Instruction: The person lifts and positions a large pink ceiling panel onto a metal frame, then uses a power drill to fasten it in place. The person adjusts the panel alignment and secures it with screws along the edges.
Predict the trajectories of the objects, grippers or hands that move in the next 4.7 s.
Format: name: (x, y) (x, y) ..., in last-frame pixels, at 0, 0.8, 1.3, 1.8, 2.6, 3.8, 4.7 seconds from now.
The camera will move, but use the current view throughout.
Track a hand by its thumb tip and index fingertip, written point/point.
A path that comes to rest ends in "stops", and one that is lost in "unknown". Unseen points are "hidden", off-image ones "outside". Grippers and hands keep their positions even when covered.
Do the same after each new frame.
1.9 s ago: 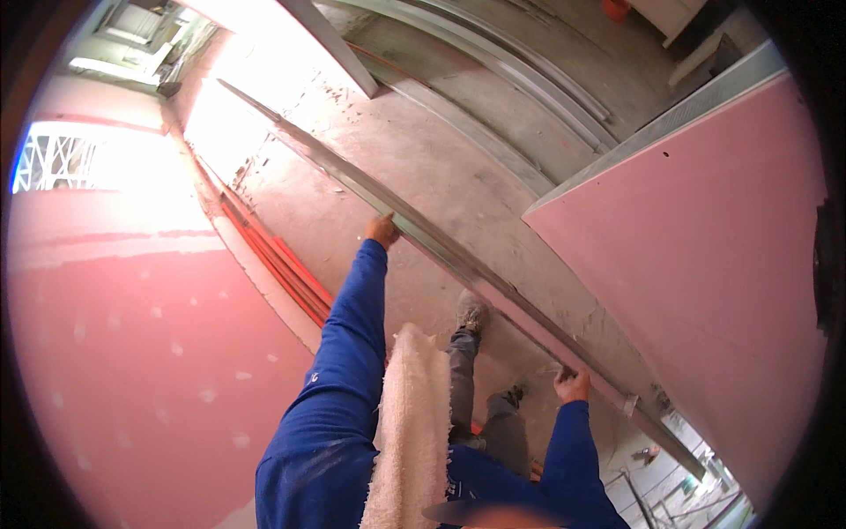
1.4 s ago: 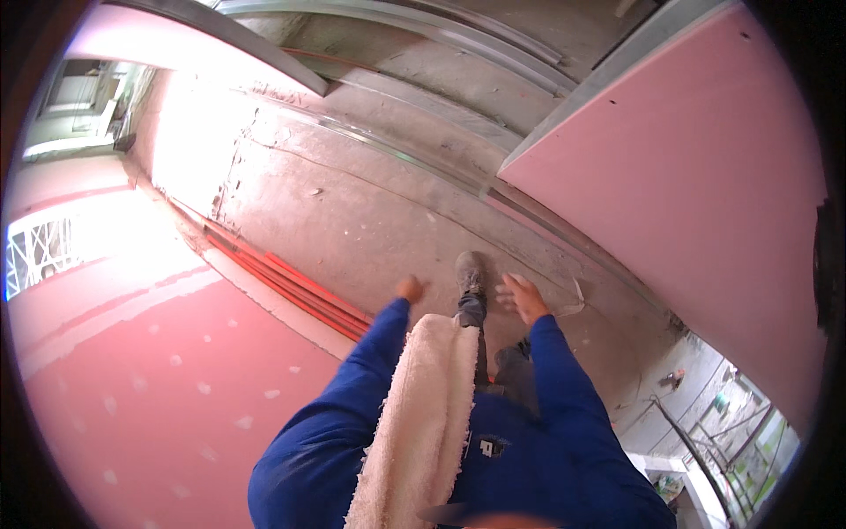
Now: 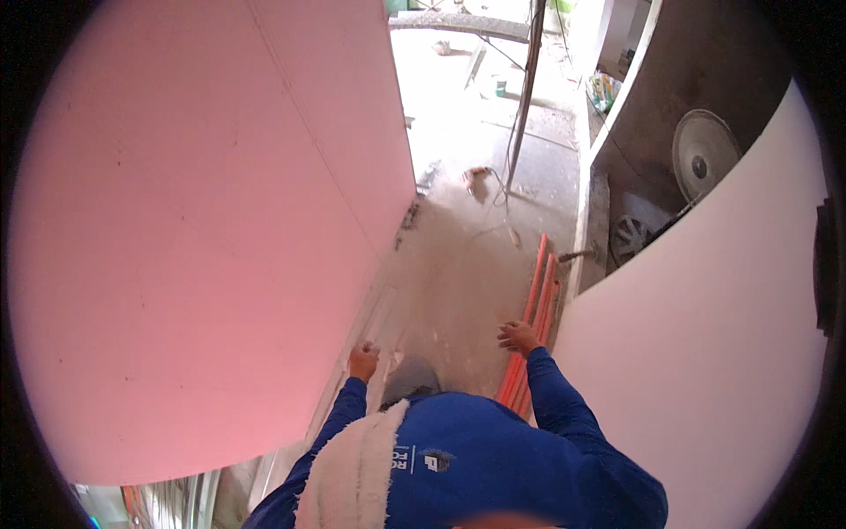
left hand: (383, 361)/(374, 354) (425, 174)/(421, 173) (357, 33)/(349, 28) (344, 40)/(338, 31) (377, 18)/(367, 4) (376, 22)/(367, 8) (378, 14)/outside
right hand: (504, 327)/(502, 329) (543, 246)/(540, 253) (521, 177)/(519, 183) (473, 138)/(474, 143) (410, 148)/(415, 151) (411, 149)/(414, 151) (441, 164)/(440, 165)

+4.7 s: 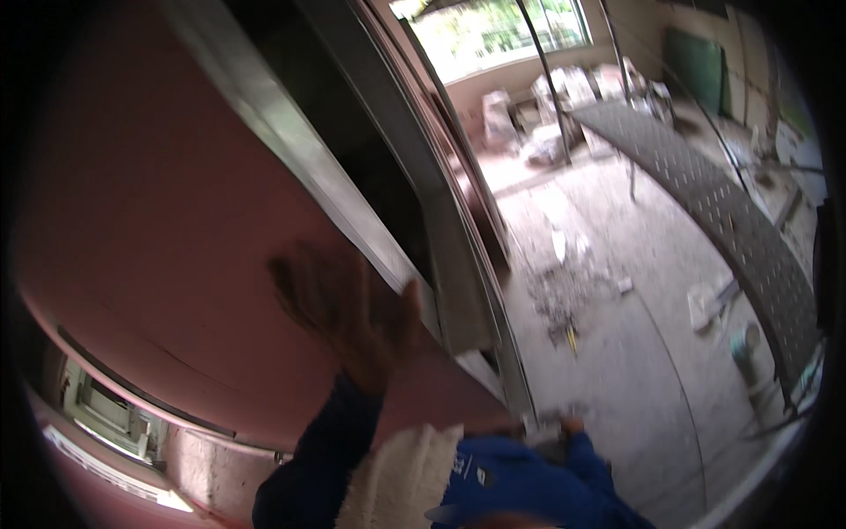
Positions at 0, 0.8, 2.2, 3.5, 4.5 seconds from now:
left hand: (410, 283)/(348, 248) (419, 287)/(358, 248) (534, 463)/(532, 469) (513, 395)/(521, 403) (519, 401)/(523, 374)
right hand: (557, 428)/(558, 426) (542, 338)/(521, 347) (471, 265)/(454, 286) (465, 267)/(470, 286) (478, 270)/(486, 279)

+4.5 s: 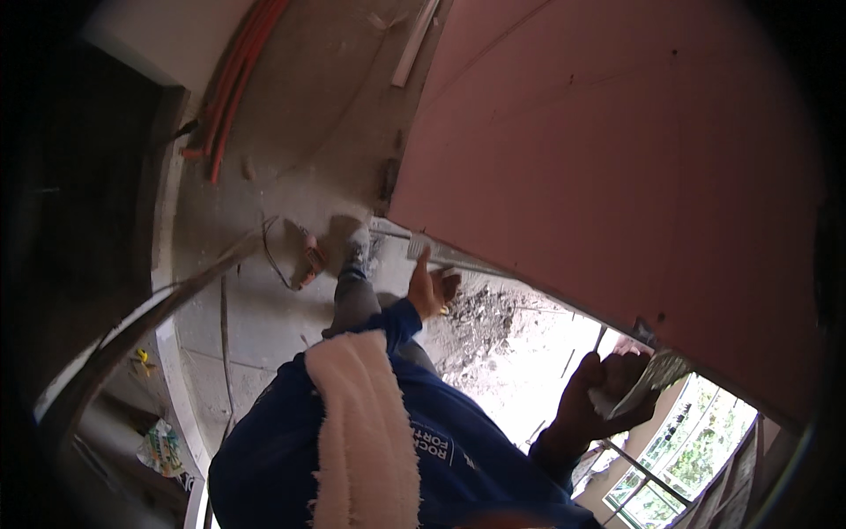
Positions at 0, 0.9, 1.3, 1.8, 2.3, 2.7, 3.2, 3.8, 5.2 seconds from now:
left hand: (428, 249)/(454, 268) (459, 242)/(469, 249) (458, 251)/(469, 256) (459, 248)/(477, 260) (491, 258)/(510, 271) (532, 264)/(562, 292) (601, 280)/(617, 318) (622, 278)/(623, 303) (652, 283)/(693, 209)
right hand: (657, 388)/(642, 387) (672, 396)/(654, 381) (669, 408)/(659, 392) (670, 393)/(655, 397) (668, 403)/(656, 374) (664, 395)/(655, 359) (670, 382)/(659, 350) (680, 373)/(647, 380) (682, 367)/(659, 345)

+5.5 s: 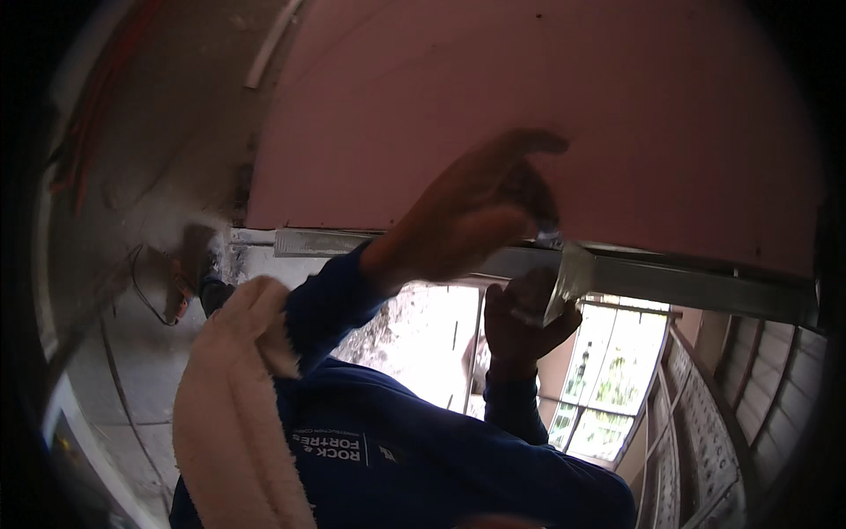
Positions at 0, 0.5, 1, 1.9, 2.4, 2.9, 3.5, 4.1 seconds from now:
left hand: (530, 227)/(555, 147) (482, 258)/(534, 177) (486, 285)/(555, 192) (484, 280)/(549, 193) (486, 279)/(535, 235) (503, 264)/(536, 237) (559, 220)/(571, 214) (549, 161)/(564, 169)
right hand: (578, 303)/(553, 278) (560, 339)/(535, 292) (555, 352)/(529, 301) (553, 353)/(523, 300) (545, 350)/(518, 296) (543, 324)/(522, 272) (594, 290)/(567, 278) (585, 264)/(552, 248)

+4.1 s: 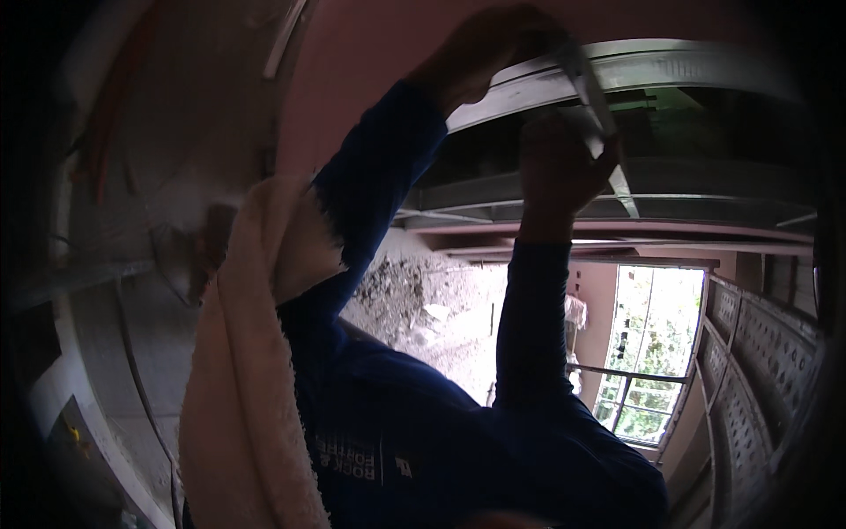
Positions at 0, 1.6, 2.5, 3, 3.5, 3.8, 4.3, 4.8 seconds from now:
left hand: (548, 17)/(564, 27) outside outside outside outside outside outside outside
right hand: (616, 140)/(578, 114) (379, 354)/(376, 357) (353, 342)/(349, 344) (355, 331)/(351, 334) (352, 325)/(348, 328) stops

